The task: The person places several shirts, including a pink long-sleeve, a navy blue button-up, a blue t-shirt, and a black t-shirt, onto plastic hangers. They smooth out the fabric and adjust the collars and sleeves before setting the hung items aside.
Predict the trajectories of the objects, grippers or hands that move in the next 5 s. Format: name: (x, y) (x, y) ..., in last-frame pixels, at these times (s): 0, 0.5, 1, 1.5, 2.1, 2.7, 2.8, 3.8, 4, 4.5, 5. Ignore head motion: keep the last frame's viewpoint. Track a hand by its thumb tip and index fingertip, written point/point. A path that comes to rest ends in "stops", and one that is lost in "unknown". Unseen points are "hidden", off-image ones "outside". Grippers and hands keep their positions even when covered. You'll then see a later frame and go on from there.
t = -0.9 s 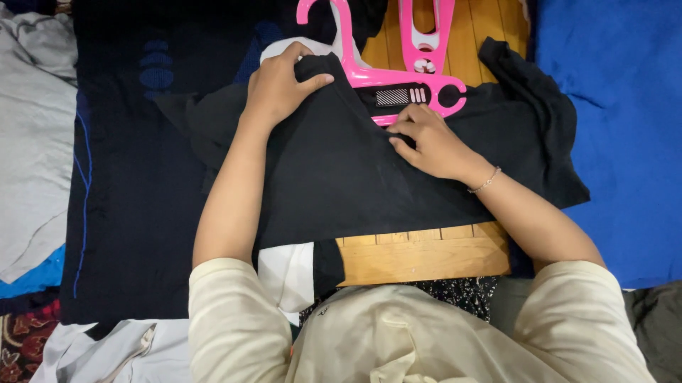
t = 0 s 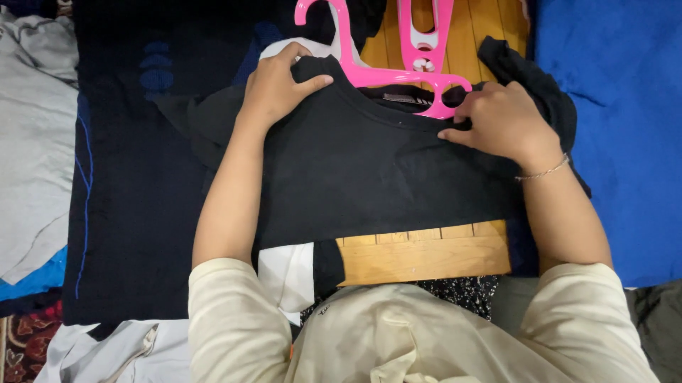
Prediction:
black t-shirt: (384, 165) (390, 163) (390, 169) (388, 165) (392, 160) (396, 168) (397, 168) (402, 159) stops
pink plastic hanger: (357, 74) (362, 84) (375, 102) (373, 94) (378, 77) (403, 94) (409, 92) (431, 62) (431, 62) (432, 64) (423, 60)
left hand: (330, 79)/(308, 61) (331, 86)/(314, 68) (343, 92)/(331, 77) (338, 89)/(329, 69) (337, 83)/(327, 73) (357, 98)/(348, 86) (355, 97)/(347, 87) (353, 114)/(354, 46) (348, 118)/(358, 47) (349, 113)/(362, 50) (344, 114)/(354, 50)
right hand: (442, 136)/(461, 121) (480, 116)/(489, 88) (427, 123)/(435, 105) (437, 110)/(446, 100) (454, 82)/(463, 60) (419, 111)/(422, 85) (426, 102)/(431, 80) (446, 80)/(460, 55) (446, 79)/(460, 56) (445, 84)/(458, 57) (475, 71)/(496, 56)

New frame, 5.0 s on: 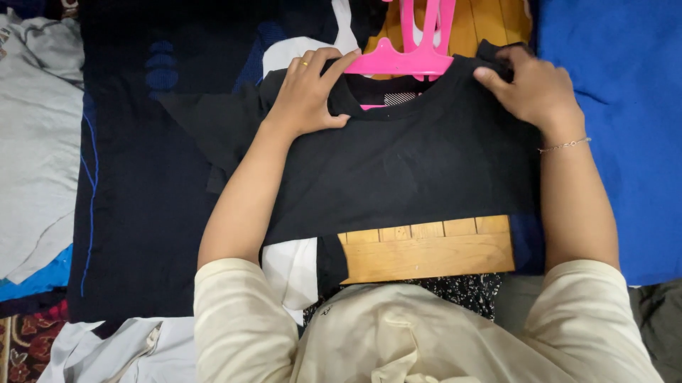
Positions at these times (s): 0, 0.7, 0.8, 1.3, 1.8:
black t-shirt: (405, 154) (403, 138) (402, 139) (394, 132) (397, 138)
pink plastic hanger: (424, 61) (402, 37) (401, 38) (394, 28) (404, 35)
left hand: (346, 115)/(356, 52) (330, 107)/(320, 27) (330, 106)/(317, 25) (328, 103)/(314, 24) (336, 105)/(328, 39)
right hand: (476, 72)/(497, 57) (524, 95)/(521, 88) (523, 105)/(522, 98) (493, 148)/(499, 91) (491, 143)/(498, 94)

